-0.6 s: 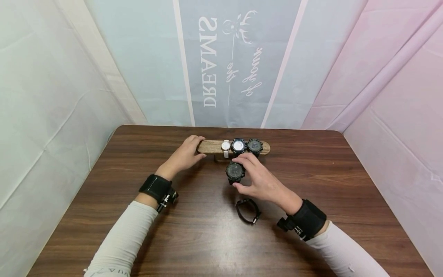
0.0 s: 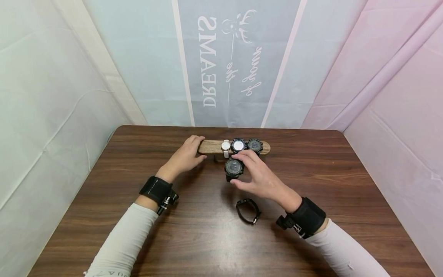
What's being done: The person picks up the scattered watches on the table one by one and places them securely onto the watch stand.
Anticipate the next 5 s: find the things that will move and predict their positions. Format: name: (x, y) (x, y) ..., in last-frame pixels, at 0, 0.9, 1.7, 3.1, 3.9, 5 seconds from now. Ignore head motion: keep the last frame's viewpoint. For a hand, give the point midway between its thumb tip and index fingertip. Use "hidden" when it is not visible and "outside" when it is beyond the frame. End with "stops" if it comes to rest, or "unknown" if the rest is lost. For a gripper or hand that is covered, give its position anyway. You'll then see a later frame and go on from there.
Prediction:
chunky black digital watch: (234, 168) (227, 161) (216, 161) (202, 151) (190, 146) (188, 147)
left hand: (208, 147) (214, 152) (221, 162) (205, 154) (195, 148) (192, 148)
right hand: (235, 170) (229, 161) (220, 161) (259, 149) (268, 148) (266, 149)

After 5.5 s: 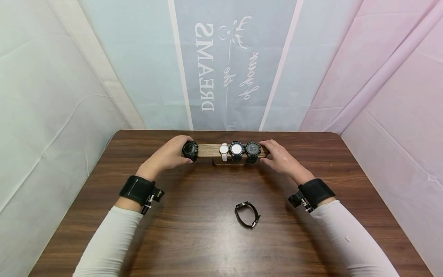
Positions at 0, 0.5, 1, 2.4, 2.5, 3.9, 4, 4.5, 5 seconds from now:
chunky black digital watch: (190, 150) (194, 151) (197, 151) (206, 150) (206, 150) (211, 150) stops
left hand: (194, 152) (198, 152) (201, 153) (209, 153) (210, 153) (215, 153) unknown

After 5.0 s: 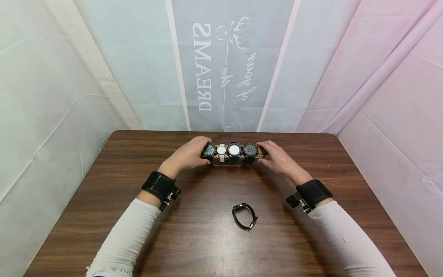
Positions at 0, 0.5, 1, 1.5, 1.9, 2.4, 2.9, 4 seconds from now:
left hand: (213, 153) (214, 152) (219, 157) (225, 174) (228, 191) (231, 206) (234, 221) (232, 216)

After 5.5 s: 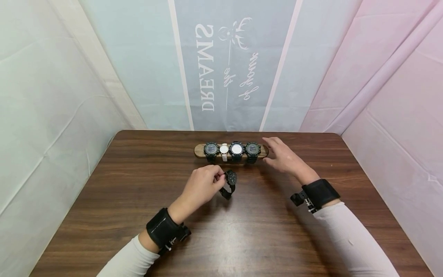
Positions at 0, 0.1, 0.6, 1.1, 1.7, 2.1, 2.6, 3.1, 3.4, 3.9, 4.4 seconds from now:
slim black watch with silver buckle: (228, 184) (228, 183) (227, 178) (228, 179) (231, 180) (234, 179) (235, 181) (240, 180) (246, 178) (256, 175) (263, 175)
left hand: (225, 179) (224, 178) (223, 174) (226, 175) (229, 179) (228, 183) (229, 183) (211, 157) (205, 152) stops
right hand: (267, 149) (267, 147) (248, 161) (236, 172) (237, 174) (239, 176) (242, 179) (248, 178) (254, 177) (264, 174) (268, 173)

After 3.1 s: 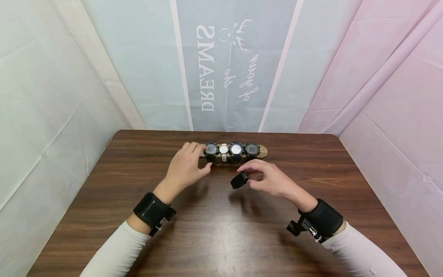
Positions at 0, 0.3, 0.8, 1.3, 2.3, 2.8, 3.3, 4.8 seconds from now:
slim black watch with silver buckle: (240, 180) (246, 178) (256, 176) (262, 175) (272, 157) (269, 152) (266, 151) (263, 151)
right hand: (248, 178) (254, 177) (264, 174) (267, 173) (272, 159) (270, 153) (268, 152) (265, 152)

